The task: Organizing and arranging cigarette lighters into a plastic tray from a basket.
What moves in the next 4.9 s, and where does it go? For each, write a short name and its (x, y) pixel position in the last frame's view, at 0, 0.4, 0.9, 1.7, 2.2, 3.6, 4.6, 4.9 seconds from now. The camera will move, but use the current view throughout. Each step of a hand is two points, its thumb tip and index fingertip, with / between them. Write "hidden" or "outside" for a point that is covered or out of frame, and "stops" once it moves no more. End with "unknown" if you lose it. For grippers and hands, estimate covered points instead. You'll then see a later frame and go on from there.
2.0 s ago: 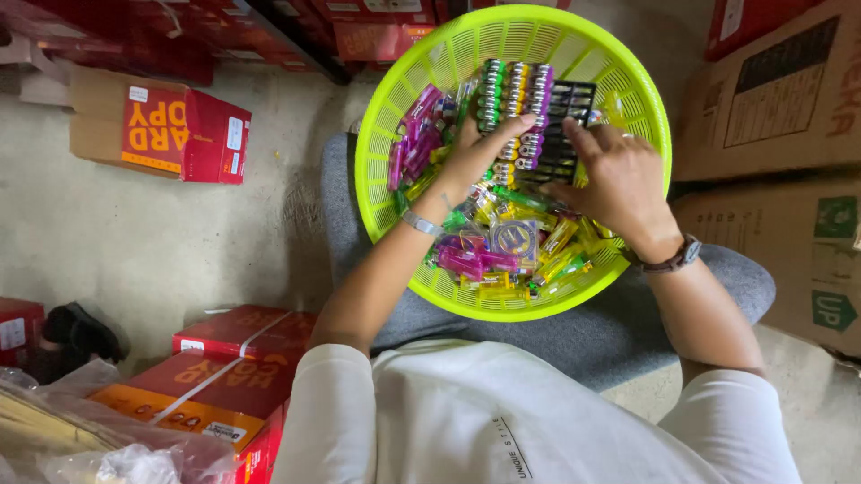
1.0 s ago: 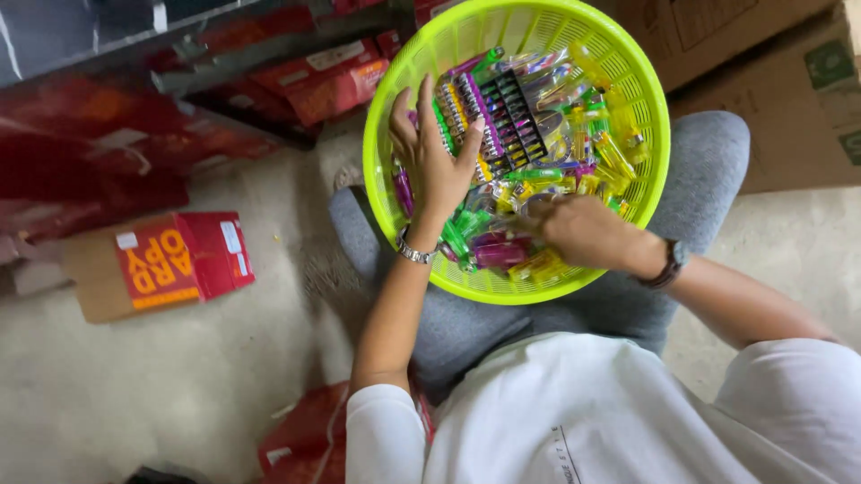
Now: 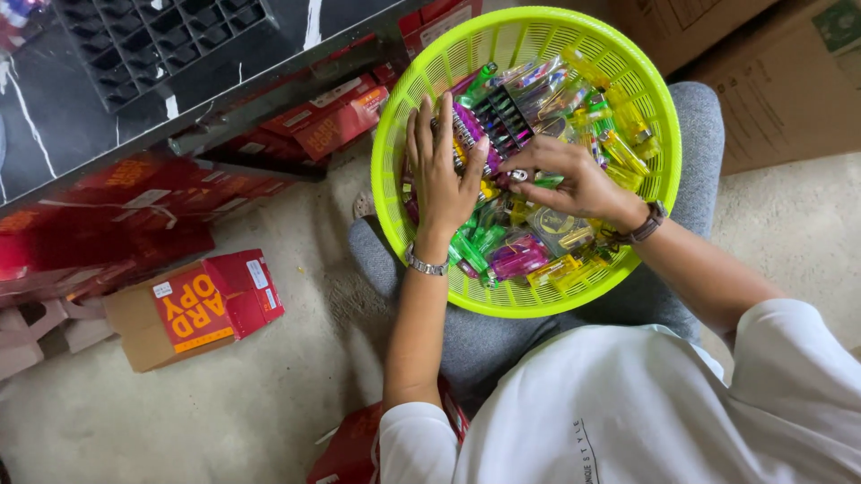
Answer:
black plastic lighter tray: (487, 132) (483, 129) (485, 126) (500, 145) (494, 140) (490, 136) (498, 144) (501, 139)
purple lighter: hidden hidden hidden hidden (505, 258) (504, 177) hidden hidden
left hand: (486, 141)/(445, 94) (493, 147)/(447, 93) (487, 142)/(448, 93) (514, 163)/(465, 109) (513, 157)/(471, 98) (504, 151)/(468, 100) (505, 156)/(456, 97) (503, 153)/(457, 97)
right hand: (516, 190)/(506, 170) (502, 178)/(508, 155) (513, 187)/(516, 171) (532, 230)/(526, 212) (516, 261)/(491, 244) (534, 191)/(507, 190) (526, 276)/(518, 266) (562, 188)/(557, 175)

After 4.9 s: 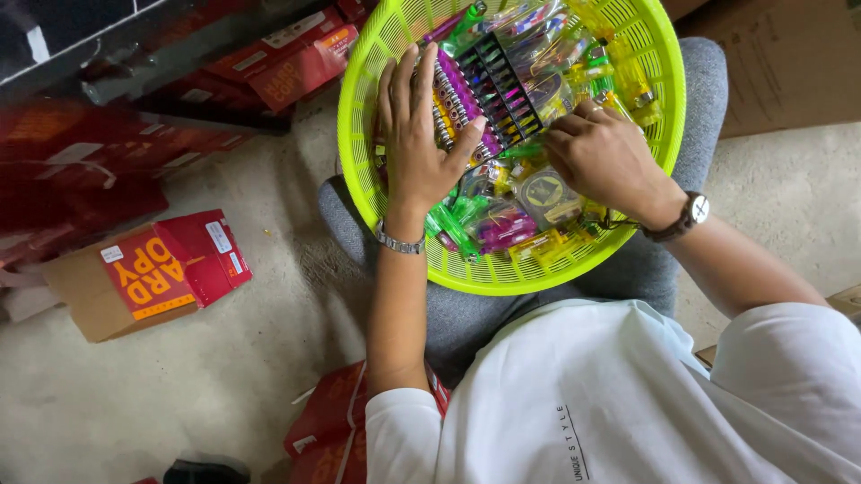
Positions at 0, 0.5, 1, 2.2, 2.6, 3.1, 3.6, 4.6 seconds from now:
black plastic lighter tray: (482, 100) (479, 113) (479, 129) (478, 128) (479, 125) (478, 127) stops
green lighter: (527, 151) (527, 164) (512, 68) hidden hidden hidden hidden hidden
green lighter: hidden hidden hidden hidden (616, 180) (592, 212) (598, 144) (484, 78)
left hand: (483, 117)/(429, 46) (484, 131)/(438, 48) (485, 139)/(451, 59) (479, 138)/(464, 60) (482, 138)/(465, 62) (482, 139)/(465, 63) (483, 140)/(466, 66) (496, 136)/(466, 71)
right hand: (548, 156)/(543, 141) (538, 174)/(540, 156) (518, 78)/(527, 27) (595, 144)/(594, 132) (615, 203)/(601, 178) (580, 238)/(593, 186) (596, 162)/(595, 152) (492, 98)/(487, 48)

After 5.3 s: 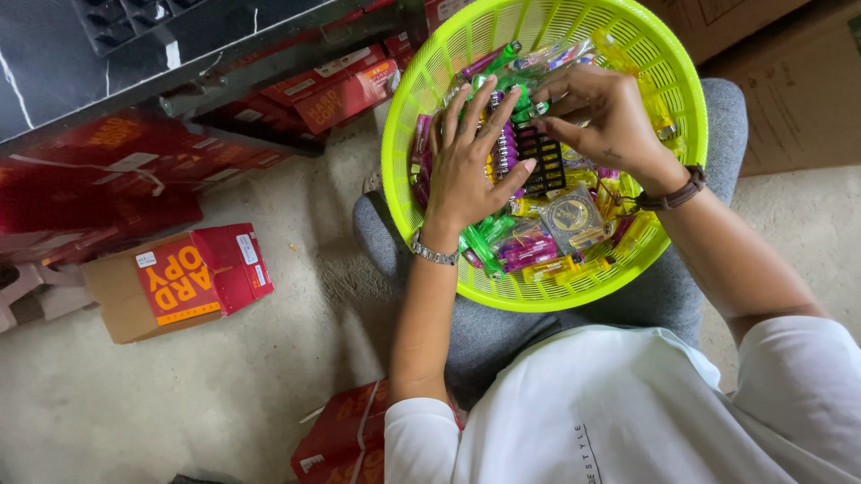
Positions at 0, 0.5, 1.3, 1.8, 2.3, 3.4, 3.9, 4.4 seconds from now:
green lighter: hidden hidden (491, 232) (552, 176) (535, 120) hidden hidden hidden
left hand: (536, 163)/(518, 91) (535, 164)/(517, 93) (520, 146)/(516, 97) (517, 144)/(516, 98) (519, 147)/(527, 114) (519, 140)/(522, 103) (520, 137)/(515, 92) (518, 140)/(514, 94)
right hand: (541, 126)/(542, 99) (533, 116)/(535, 104) (513, 244)/(503, 233) (579, 196)/(562, 179) (533, 130)/(538, 115) (531, 222)/(533, 221) (483, 259)/(480, 236) (501, 266)/(486, 249)

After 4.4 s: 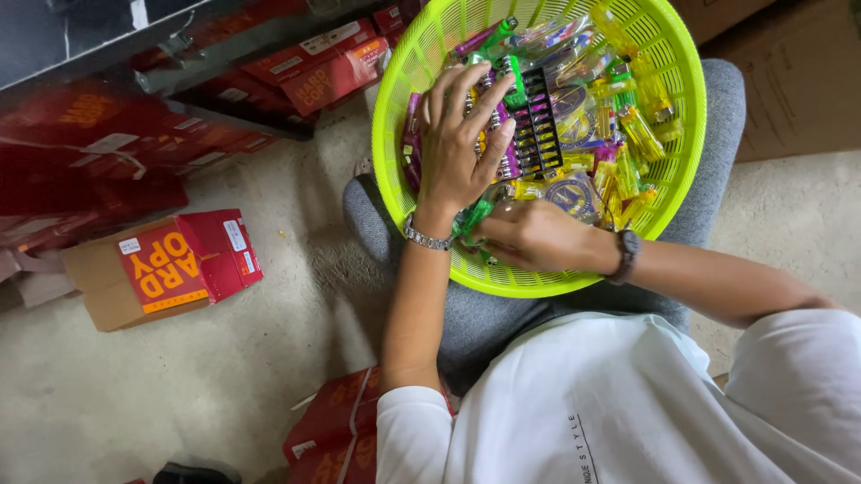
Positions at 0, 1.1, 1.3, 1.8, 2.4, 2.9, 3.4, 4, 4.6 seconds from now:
green lighter: (476, 218) (522, 108) (524, 105) (525, 91) (539, 98) (531, 100) (516, 110) hidden hidden
left hand: (511, 122)/(507, 73) (512, 124)/(515, 92) (510, 121)/(513, 103) (504, 124)/(506, 82) (508, 124)/(512, 87) (507, 127)/(511, 89) (511, 128)/(513, 88) (505, 126)/(506, 80) (511, 122)/(445, 70)
right hand: (492, 253)/(478, 235) (533, 113)/(529, 101) (538, 116)/(527, 93) (532, 100)/(540, 81) (561, 72)/(554, 62) (549, 100)/(543, 49) (534, 122)/(530, 109) (543, 131)/(516, 114) (542, 137)/(546, 72)

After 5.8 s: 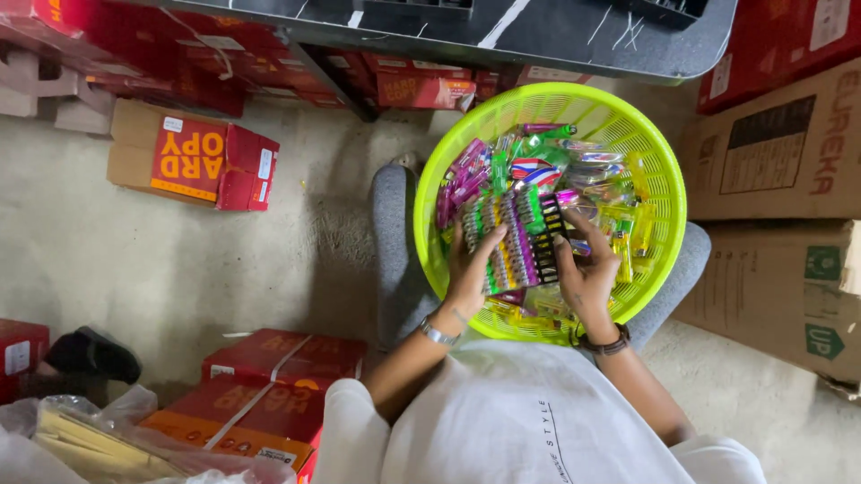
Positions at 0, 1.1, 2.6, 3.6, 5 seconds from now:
black plastic lighter tray: (517, 239) (441, 241) (413, 247) (509, 237) (518, 217)
green lighter: hidden hidden hidden (562, 161) (539, 206)
left hand: (504, 231)/(485, 198) (406, 257)/(421, 242) (373, 255)/(389, 231) (493, 231)/(497, 221) (511, 237)/(476, 188)
right hand: (559, 238)/(567, 211) (511, 184)/(508, 133) (479, 224)/(467, 195) (561, 163)/(582, 133) (546, 217)/(539, 202)

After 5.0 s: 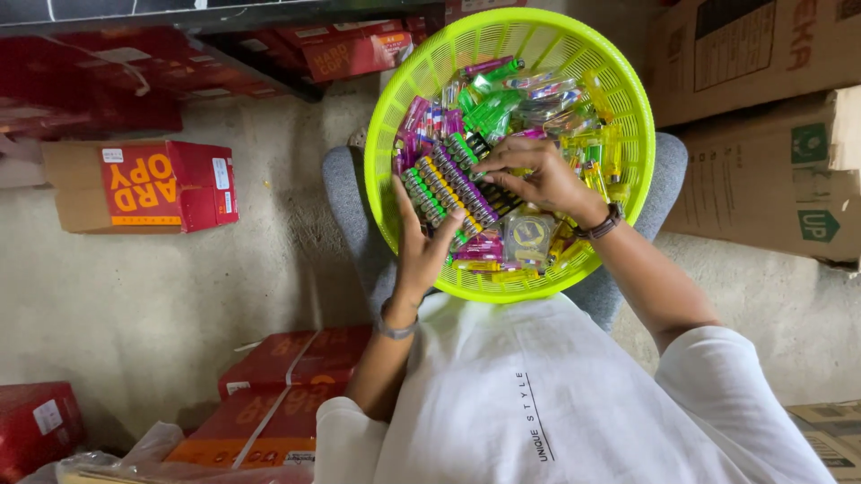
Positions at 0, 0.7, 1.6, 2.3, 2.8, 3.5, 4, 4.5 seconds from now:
green lighter: hidden (468, 107) (483, 171) (476, 179) hidden hidden hidden hidden
green lighter: hidden hidden (488, 126) (488, 126) (476, 112) (490, 173) (487, 184) hidden
left hand: (455, 211)/(414, 168) (470, 173)/(459, 137) (465, 171)/(455, 138) (469, 170)/(455, 138) (474, 175)/(456, 139) (469, 171)/(454, 137) (479, 177)/(456, 137) (480, 186)/(458, 139)
right hand: (489, 182)/(478, 168) (486, 121)/(459, 111) (492, 179)/(490, 159) (497, 174)/(478, 167) (495, 128)/(469, 124) (507, 167)/(503, 150) (496, 189)/(490, 178) (512, 122)/(502, 112)

